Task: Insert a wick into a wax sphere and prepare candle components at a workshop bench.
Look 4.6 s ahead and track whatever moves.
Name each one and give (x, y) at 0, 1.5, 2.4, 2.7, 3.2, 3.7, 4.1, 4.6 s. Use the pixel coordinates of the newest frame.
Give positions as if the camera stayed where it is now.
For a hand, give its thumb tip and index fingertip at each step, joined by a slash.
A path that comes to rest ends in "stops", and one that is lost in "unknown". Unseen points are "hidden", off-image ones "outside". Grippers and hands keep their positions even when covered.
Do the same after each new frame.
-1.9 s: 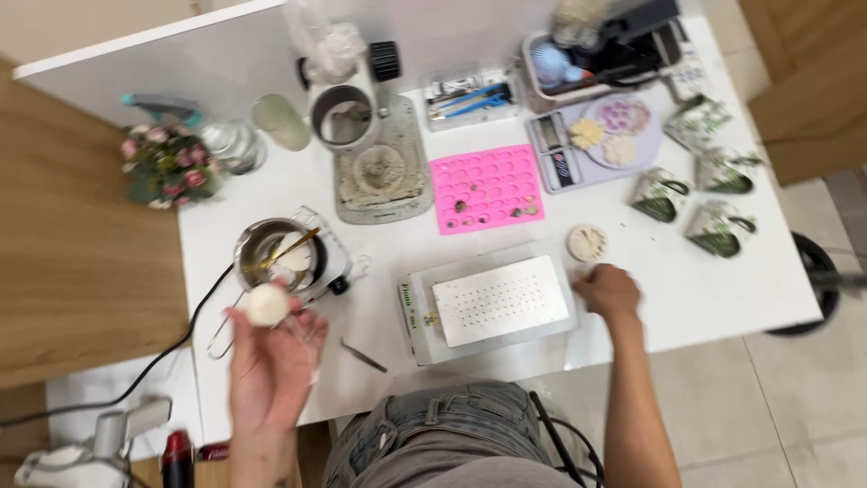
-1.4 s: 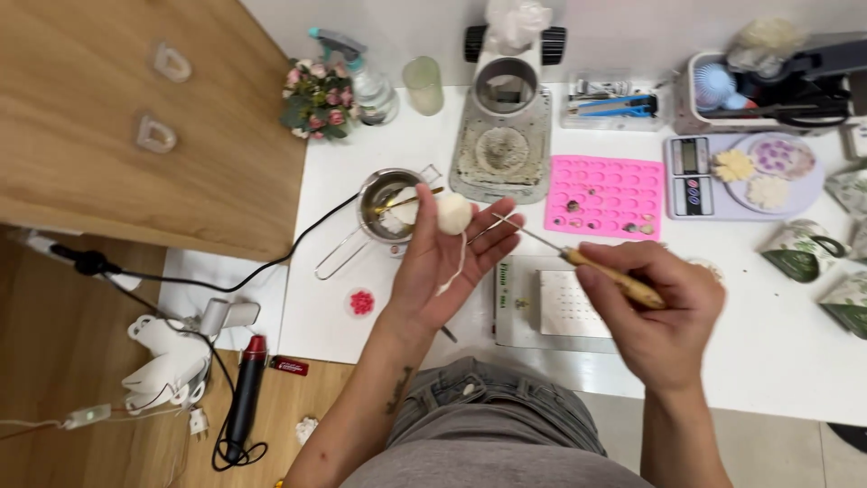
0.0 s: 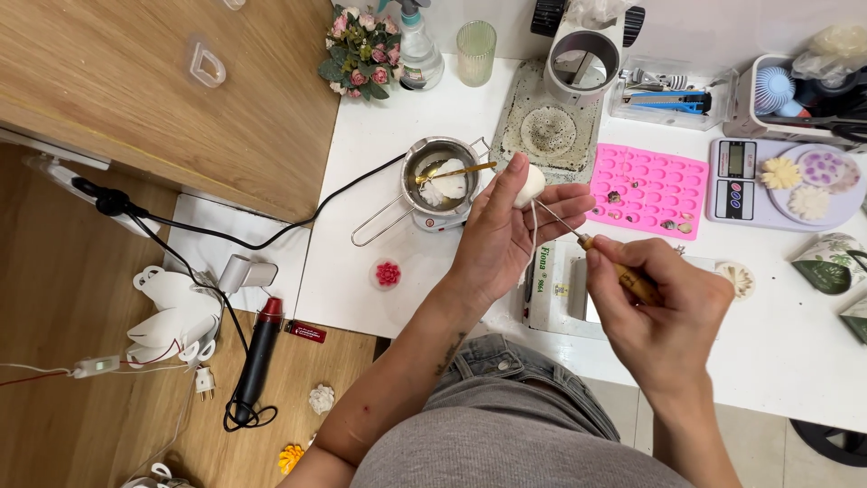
white wax flower ball with wick: (528, 184) (534, 188) (421, 133) (442, 162) (463, 152) (482, 159) stops
wooden-handled awl: (612, 266) (582, 231) (539, 219) (562, 201) (546, 214) (567, 218) (572, 218) (563, 229)
left hand: (514, 158)/(542, 173) (548, 184)/(541, 185) (419, 110)/(423, 126) (455, 150)/(445, 149) (433, 130)/(484, 142) (453, 132)/(506, 150) stops
right hand: (597, 250)/(606, 246) (604, 236)/(600, 234) (551, 221)/(547, 226) (572, 203)/(568, 195) (540, 210)/(545, 200) (562, 212)/(565, 203) (567, 211)/(571, 205) (557, 223)/(564, 215)

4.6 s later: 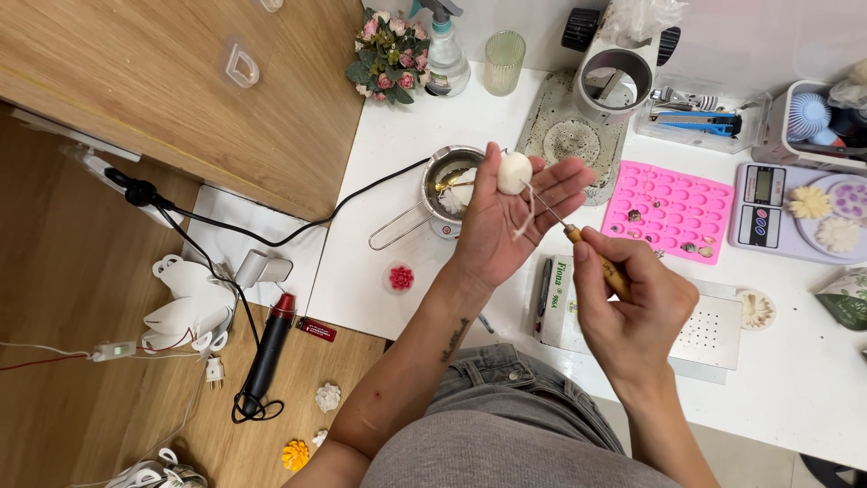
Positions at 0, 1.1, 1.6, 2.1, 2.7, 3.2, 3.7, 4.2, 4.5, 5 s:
white wax flower ball with wick: (512, 172) (515, 174) (515, 185) (517, 190) (525, 188) (556, 210) (478, 137) (509, 152) stops
wooden-handled awl: (588, 251) (592, 242) (594, 243) (590, 251) (587, 247) (593, 253) (678, 228) (612, 216) (605, 220) (604, 219)
left hand: (487, 146)/(537, 166) (491, 146)/(540, 165) (498, 157)/(541, 190) (504, 163)/(542, 196) (516, 163)/(552, 193) (595, 226)/(582, 203) (436, 107)/(507, 127) (486, 126)/(533, 145) (487, 126)/(536, 145) (485, 126)/(539, 151)
right hand: (582, 244)/(590, 237) (589, 237)/(595, 229) (586, 237)/(588, 230) (579, 242)/(583, 241) (578, 238)/(580, 242) (615, 248)/(590, 244) (690, 241)/(680, 228) (611, 216)/(631, 201) (589, 218)/(623, 206) (591, 214)/(620, 206)

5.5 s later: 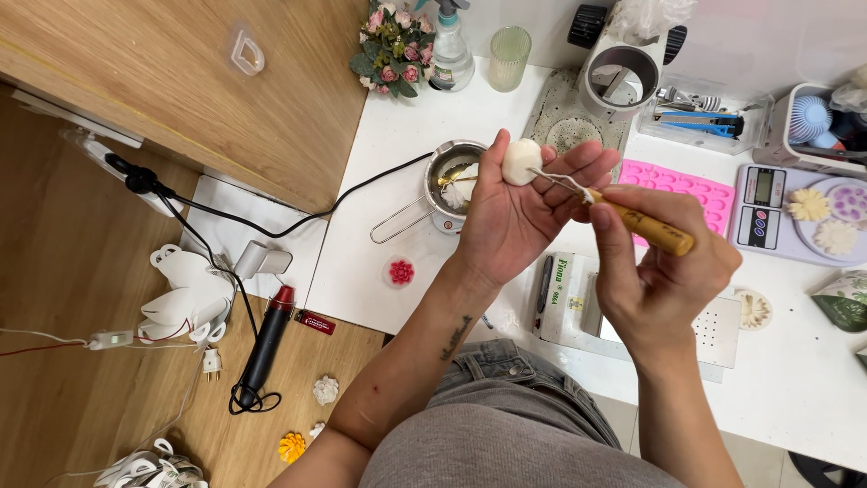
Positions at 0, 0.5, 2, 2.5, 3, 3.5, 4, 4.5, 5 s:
white wax flower ball with wick: (522, 161) (512, 147) (589, 190) (570, 200) (490, 155) (481, 182) (503, 186) (494, 189) (442, 160)
wooden-handled awl: (620, 213) (585, 235) hidden hidden (507, 180) (504, 196) (523, 204) (515, 206) (548, 218)
left hand: (497, 129)/(549, 163) (487, 114)/(537, 151) (633, 212)/(649, 213) (612, 213)/(596, 194) (471, 129)/(487, 122) (462, 167)/(465, 167) (457, 186)/(457, 181) (477, 181)/(475, 184) (441, 152)/(439, 154)
right hand: (605, 201)/(622, 195) (582, 240)/(588, 217) (600, 240)/(580, 226) (601, 222)/(576, 203) (519, 174)/(510, 183) (509, 188)/(508, 194) (529, 195)/(525, 202) (520, 197)/(517, 205) (554, 213)/(549, 218)

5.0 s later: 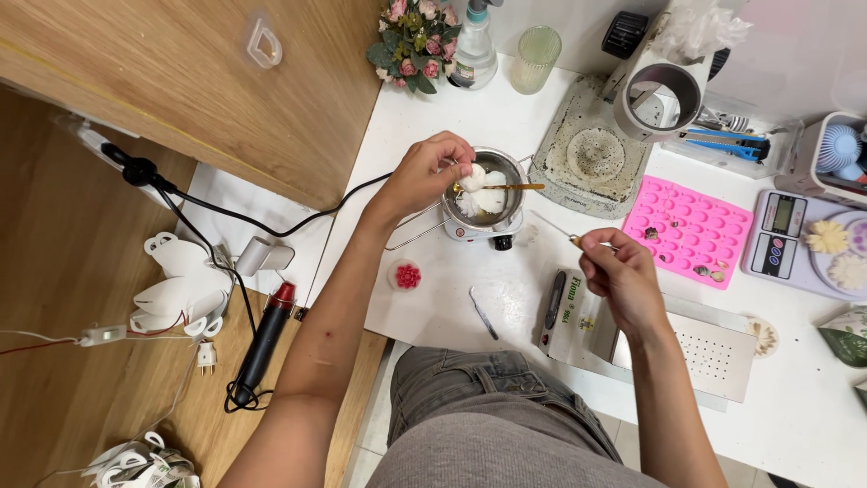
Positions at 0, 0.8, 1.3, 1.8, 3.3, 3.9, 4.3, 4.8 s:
white wax flower ball with wick: (471, 176) (497, 200) (548, 218) (554, 215) (462, 161) (428, 179) (432, 179) (452, 189)
wooden-handled awl: (576, 241) (649, 312) (690, 352) stops
left hand: (470, 168)/(468, 170) (508, 166)/(514, 169) (535, 179)/(537, 184) (521, 181)/(530, 191) (455, 162)/(463, 146) (422, 179)/(419, 161) (426, 178)/(428, 167) (442, 189)/(447, 178)
right hand: (587, 240)/(581, 245) (636, 293)/(669, 275) (535, 235)/(556, 200) (541, 228)/(558, 205) (495, 171)/(498, 171) (514, 187)/(542, 197) (518, 175)/(521, 177) (514, 196)/(513, 195)

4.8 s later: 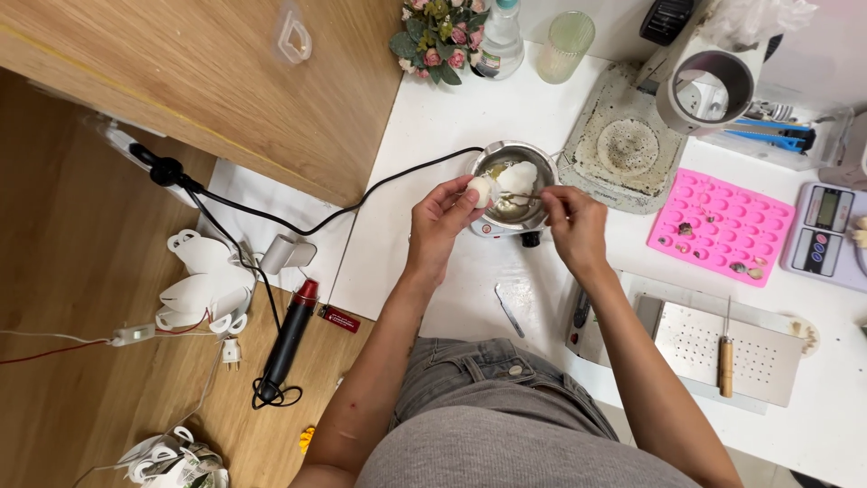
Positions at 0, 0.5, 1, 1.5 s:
white wax flower ball with wick: (481, 191) (474, 186) (503, 191) (499, 189)
gold spoon: (526, 197) (550, 200) (567, 200) (570, 201)
left hand: (472, 191)/(475, 179) (476, 192)/(468, 165) (507, 202)/(503, 178) (501, 196)/(495, 174)
right hand: (544, 197)/(542, 195) (587, 192)/(579, 198) (611, 201)/(598, 203) (604, 204)/(597, 203)

